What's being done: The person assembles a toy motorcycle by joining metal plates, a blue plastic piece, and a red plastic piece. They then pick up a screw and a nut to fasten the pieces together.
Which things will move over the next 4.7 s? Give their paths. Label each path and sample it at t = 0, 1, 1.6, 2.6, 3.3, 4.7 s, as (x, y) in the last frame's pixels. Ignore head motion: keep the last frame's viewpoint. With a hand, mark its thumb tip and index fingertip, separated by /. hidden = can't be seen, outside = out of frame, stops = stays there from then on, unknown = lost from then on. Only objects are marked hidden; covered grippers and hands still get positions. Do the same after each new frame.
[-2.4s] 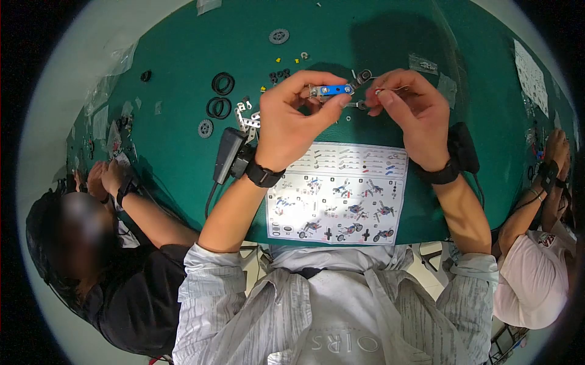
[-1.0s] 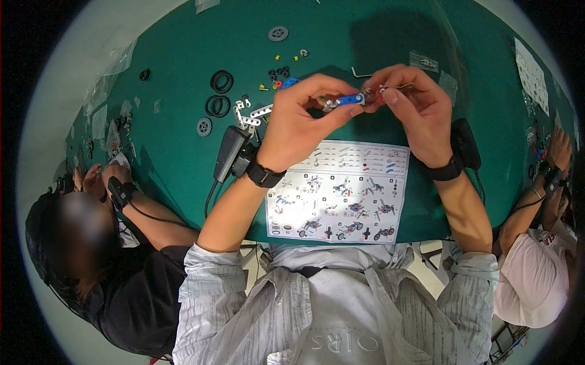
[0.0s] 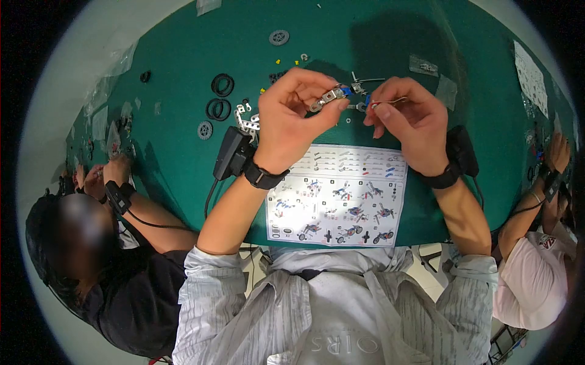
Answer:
metal toy motorcycle frame with blue strip: (344, 92) (360, 104) (357, 107) (358, 101) (349, 100) (362, 99)
metal side plate with red piece: (388, 102) (375, 122) (376, 121) (371, 112) (357, 112) (368, 106)
left hand: (342, 107)/(333, 84) (347, 115)/(352, 97) (348, 119)/(352, 99) (353, 117)/(350, 96) (342, 103)/(336, 94) (349, 106)/(347, 92)
right hand: (376, 110)/(374, 96) (375, 126)/(376, 112) (372, 126)/(378, 112) (370, 119)/(374, 108) (369, 117)/(367, 93) (384, 97)/(371, 87)

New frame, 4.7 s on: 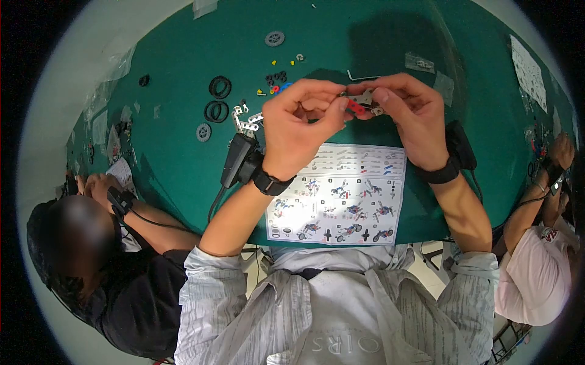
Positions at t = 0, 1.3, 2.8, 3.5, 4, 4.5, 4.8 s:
right hand: (379, 94)/(365, 85) (359, 114)/(360, 87) (369, 103)/(364, 88) stops

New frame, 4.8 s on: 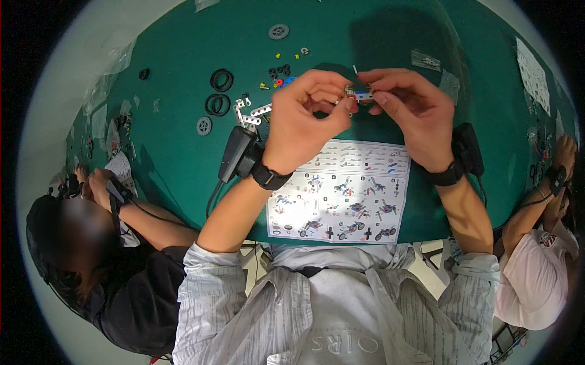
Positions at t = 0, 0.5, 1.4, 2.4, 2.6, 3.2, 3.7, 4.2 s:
metal toy motorcycle frame with blue strip: (360, 94) (358, 97) (363, 104) (364, 107) (360, 102) (363, 99) (364, 103) (361, 103)
metal side plate with red piece: (362, 97) (359, 105) (363, 113) (364, 115) (359, 109) stops
left hand: (349, 104)/(348, 85) (348, 116)/(342, 86) (344, 119)/(347, 93) (344, 118)/(350, 96) (348, 115)/(347, 88) (348, 112)/(343, 98) (346, 115)/(343, 102) (342, 116)/(338, 102)
right hand: (379, 97)/(374, 85) (374, 112)/(375, 81) (372, 119)/(369, 90) (375, 117)/(371, 97) (371, 117)/(366, 94) (374, 113)/(369, 88) (375, 116)/(368, 95) (371, 118)/(372, 94)

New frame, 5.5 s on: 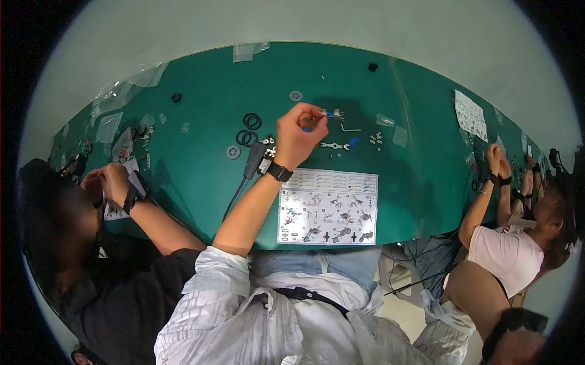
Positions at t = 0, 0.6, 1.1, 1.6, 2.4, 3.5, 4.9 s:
metal toy motorcycle frame with blue strip: (330, 114) (327, 113) (338, 122) (339, 125) (345, 133) (350, 140) (353, 147)
metal side plate with red piece: (328, 118) (324, 115) (337, 125) (337, 129) (343, 137) (349, 144) (352, 150)
left hand: (325, 121)/(320, 116) (321, 118)/(315, 112) (330, 128)/(327, 120) (332, 131)/(329, 125) (340, 139)/(336, 132) (342, 146)/(339, 137) (342, 153)/(344, 145)

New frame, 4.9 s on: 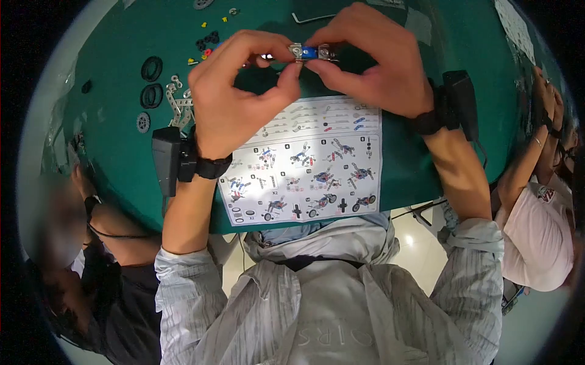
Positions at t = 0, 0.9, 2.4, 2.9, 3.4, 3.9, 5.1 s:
metal toy motorcycle frame with blue strip: (309, 53) (299, 47) (273, 31) (271, 31) (277, 31) (284, 36) (290, 42)
metal side plate with red piece: (308, 60) (301, 56) (275, 40) (269, 41) hidden hidden hidden
small silver wrench: hidden hidden hidden (336, 14) (322, 52) (312, 62) (323, 67)
left hand: (291, 68)/(285, 54) (281, 67)/(270, 52) (259, 56)/(237, 43) (255, 57)/(239, 44) (258, 61)/(247, 54) (273, 69)/(255, 63) (279, 70)/(253, 65)
right hand: (318, 62)/(319, 40) (322, 64)/(311, 35) (319, 44)/(316, 36) (361, 27)/(361, 15) (351, 63)/(353, 50) (338, 83)/(342, 65) (354, 62)/(345, 46)

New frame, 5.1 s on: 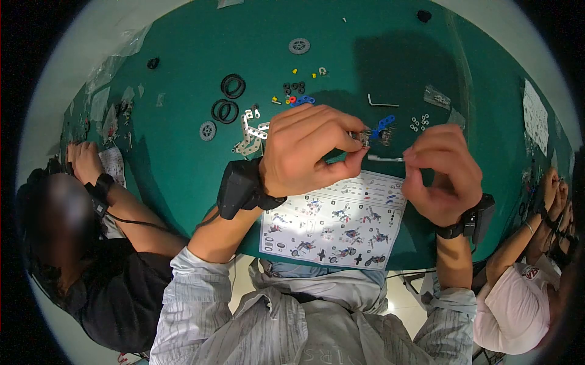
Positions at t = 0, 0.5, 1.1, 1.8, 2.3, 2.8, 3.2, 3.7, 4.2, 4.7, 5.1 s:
metal toy motorcycle frame with blue strip: (375, 135) (364, 118) (358, 111) (356, 106) (357, 109) (371, 132) (374, 137) (376, 131) stops
metal side plate with red piece: hidden (363, 125) (358, 118) (356, 114) (357, 116) (369, 140) hidden hidden hidden hidden (375, 135)
small silver wrench: (388, 160) (442, 154) hidden hidden hidden hidden hidden hidden hidden hidden hidden
left hand: (358, 150)/(348, 144) (346, 131)/(338, 124) (345, 124)/(331, 117) (342, 122)/(330, 114) (342, 126)/(329, 118) (353, 143)/(342, 134) (357, 146)/(360, 128) (359, 140)/(356, 124) stops
right hand: (410, 163)/(412, 158) (470, 144)/(469, 126) unknown

